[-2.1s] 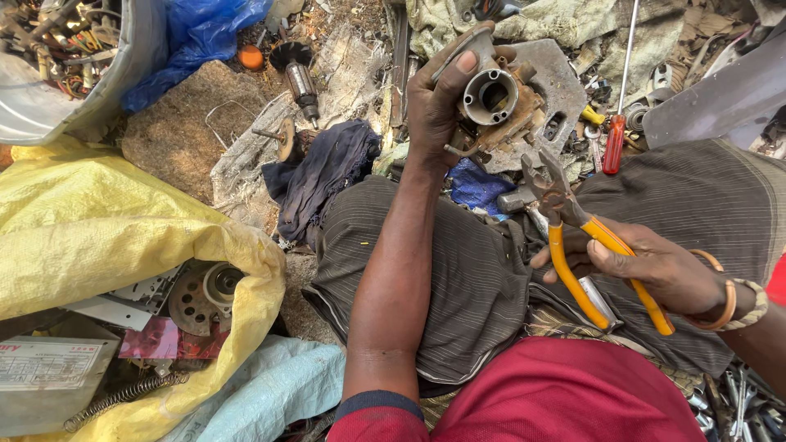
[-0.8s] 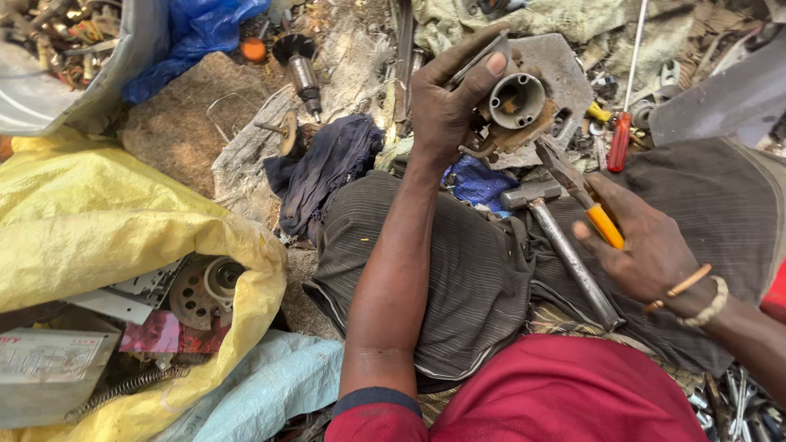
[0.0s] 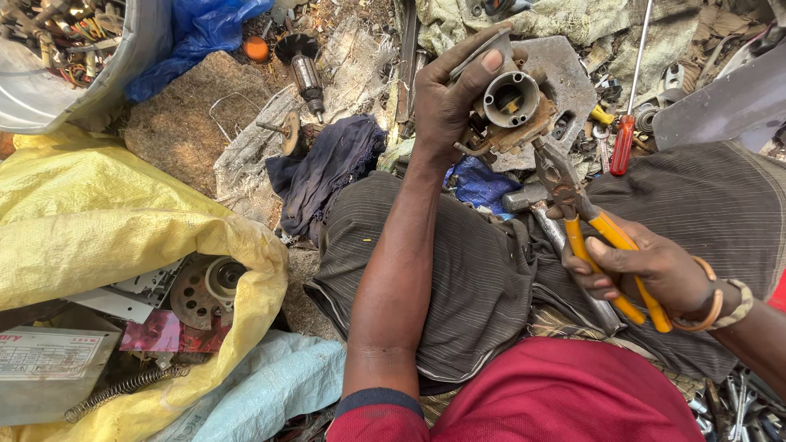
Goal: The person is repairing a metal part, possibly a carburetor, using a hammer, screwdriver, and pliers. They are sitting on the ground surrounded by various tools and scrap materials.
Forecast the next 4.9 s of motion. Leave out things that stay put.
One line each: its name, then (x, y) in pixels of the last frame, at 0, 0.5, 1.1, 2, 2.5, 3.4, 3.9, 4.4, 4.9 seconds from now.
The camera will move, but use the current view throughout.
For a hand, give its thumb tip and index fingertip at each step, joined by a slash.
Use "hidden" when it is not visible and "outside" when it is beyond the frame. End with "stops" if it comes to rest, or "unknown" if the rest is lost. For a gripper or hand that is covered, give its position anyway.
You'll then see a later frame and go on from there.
metal carburetor: (512, 102) (509, 100) (510, 97) (512, 91) (507, 87) (478, 65) (494, 70) stops
yellow-handled pliers: (585, 221) (591, 220) (586, 203) (595, 179) (584, 182) (557, 125) (534, 101) (558, 118) (557, 114)
left hand: (493, 67)/(498, 33) (485, 65)/(492, 33) (488, 66)/(488, 32) (492, 60)/(484, 30) (483, 56)/(477, 27) (441, 41)/(434, 40) (468, 44)/(448, 39) (464, 43)/(449, 40) (470, 44)/(455, 38)
right hand: (589, 244)/(563, 210) (597, 235)/(558, 224) (579, 227)/(580, 208) (585, 204)/(599, 161) (575, 202)/(568, 186) (538, 139)/(564, 95) (530, 100)/(530, 95) stops

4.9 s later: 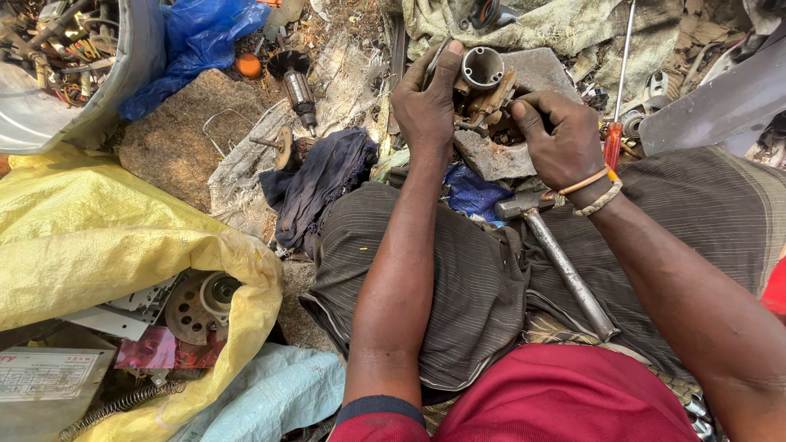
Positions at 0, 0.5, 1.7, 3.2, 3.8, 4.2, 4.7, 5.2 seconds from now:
metal carburetor: (484, 83) (486, 83) (447, 65) (491, 50) (485, 61) (495, 69) (498, 73) (516, 94)
yellow-handled pliers: (545, 123) (546, 123) hidden (553, 131) (558, 186) (567, 173) (571, 173) (567, 190)
left hand: (457, 57)/(443, 51) (458, 56)/(444, 52) (425, 41)/(419, 48) (443, 44)/(472, 51) (438, 50)/(448, 75) (452, 45)/(466, 61) (455, 48)/(466, 73) (497, 59)/(492, 48)
right hand: (512, 110)/(520, 106) (511, 111)/(520, 107) (409, 42)/outside (544, 162)/(577, 112) (567, 207)/(547, 205) (574, 191)/(557, 193) (585, 193)/(564, 185) (572, 210)/(553, 214)

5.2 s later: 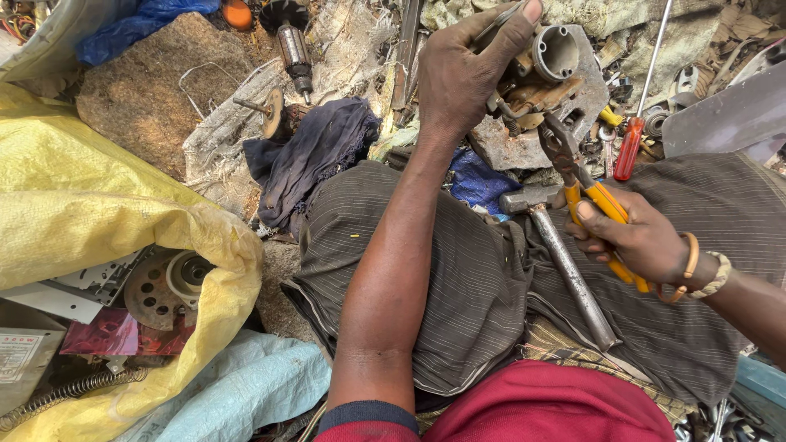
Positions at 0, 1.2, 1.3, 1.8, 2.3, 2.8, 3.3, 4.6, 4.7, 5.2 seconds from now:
metal carburetor: (540, 74) (432, 107) (431, 104) (514, 113) (541, 112) stops
yellow-handled pliers: (581, 187) (652, 125) stops
metal-handled hammer: (560, 252) (535, 247) (532, 245) (526, 245) (527, 253) (598, 164) (619, 157) (619, 149) (677, 175) (687, 192)
left hand: (526, 29)/(518, 19) (415, 65)/(410, 84) (408, 70)/(412, 77) (480, 75)/(486, 73) (536, 93)/(521, 92) (530, 94)/(521, 71) (524, 102)/(521, 78) (529, 99)/(520, 77) (530, 98)/(522, 77) (523, 100)/(520, 78)
right hand: (583, 209)/(561, 212) (519, 256)/(540, 217) (520, 251)/(541, 223) (513, 247)/(527, 219) (515, 231)/(512, 220) (578, 160)/(618, 134) (598, 156)/(628, 133) (598, 158)/(611, 143) (635, 173)/(633, 167) (595, 166)/(591, 164)

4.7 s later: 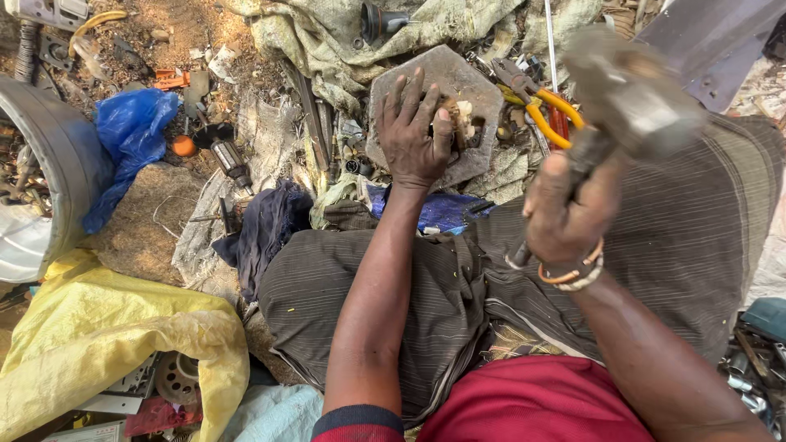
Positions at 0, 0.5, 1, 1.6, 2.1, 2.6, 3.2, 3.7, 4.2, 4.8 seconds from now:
metal carburetor: (456, 123) (453, 122) (451, 127) (451, 129) (449, 128) (446, 127) (428, 131) stops
metal-handled hammer: (589, 150) (605, 164) (492, 175) (499, 173) (502, 174) (529, 164) (522, 218) (500, 217) (493, 213) (493, 251)
flat steel chisel: (313, 123) (313, 123) (313, 123) (313, 123) (313, 123) (313, 123) (313, 123) (307, 102) (317, 144) (539, 150)
left hand: (444, 111)/(438, 89) (437, 114)/(435, 91) (441, 118)/(439, 93) (442, 116)/(434, 93) (437, 116)/(430, 92) (441, 124)/(434, 98) (316, 92)/(318, 97) (312, 114)/(302, 116) (299, 109)/(288, 97) (560, 137)/(542, 136)
right hand: (547, 159)/(556, 147) (509, 163)/(512, 158) (483, 161)/(499, 147) (493, 162)/(489, 166) (486, 172)/(490, 175) (509, 163)/(510, 170) (519, 186)/(514, 200) (496, 182)/(493, 193) (487, 183)/(485, 193) (495, 190)/(491, 205)

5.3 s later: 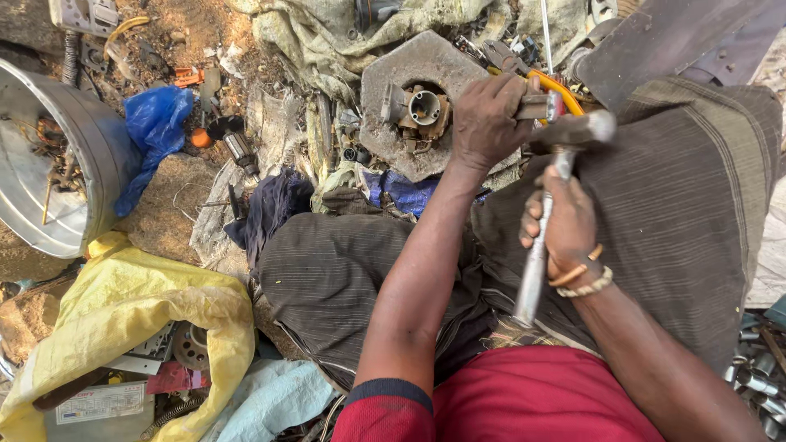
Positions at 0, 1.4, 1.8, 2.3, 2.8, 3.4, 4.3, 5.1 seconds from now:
metal carburetor: (418, 112) (428, 110) (421, 114) (406, 123) stops
metal-handled hammer: (553, 196) (496, 233) (506, 232) (534, 225) (546, 212) (552, 213) (551, 216) (558, 213)
flat steel chisel: (510, 108) (318, 155) (318, 155) (321, 107) (302, 92) (355, 100) stops
left hand: (530, 104)/(521, 86) (427, 127)/(407, 86) (444, 141)/(408, 80) (344, 115)/(313, 113) (314, 89)/(303, 89) (354, 44)/(375, 46) (363, 50)/(389, 68) (365, 58)/(405, 66)
right hand: (554, 169)/(542, 181) (476, 212)/(478, 214) (486, 210)/(486, 213) (511, 198)/(508, 205) (522, 187)/(517, 195) (529, 185)/(521, 195) (529, 188)/(520, 197) (528, 186)/(527, 195)

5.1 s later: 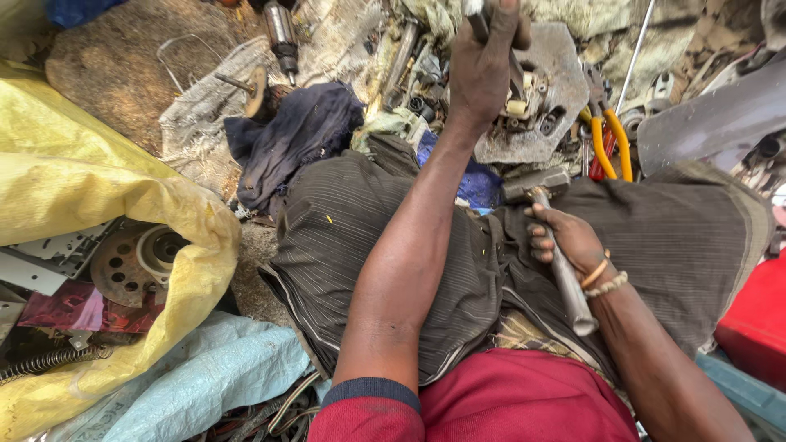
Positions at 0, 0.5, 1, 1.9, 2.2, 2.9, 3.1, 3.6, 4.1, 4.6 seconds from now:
metal-handled hammer: (554, 239) outside hidden hidden hidden outside outside outside outside (593, 78)
flat steel chisel: (496, 49) (515, 25) (524, 32) (521, 41) (508, 42) (491, 55) (495, 49) (492, 53) (441, 14) (427, 78)
left hand: (505, 13)/(520, 46) (539, 14)/(558, 21) (553, 22)/(564, 16) (544, 31)/(564, 30) (529, 27)/(552, 32) (503, 20)/(531, 33) (506, 24)/(526, 42) (495, 27)/(527, 32) (446, 10)/(446, 24) (519, 141)/(533, 65)
right hand: (537, 208)/(529, 216) (642, 45)/(668, 18) (637, 28)/(658, 3) (628, 17)/outside (636, 1)/outside (621, 10)/outside (628, 14)/outside (617, 24)/(631, 14) (629, 31)/(640, 25) (625, 89)/(637, 68)

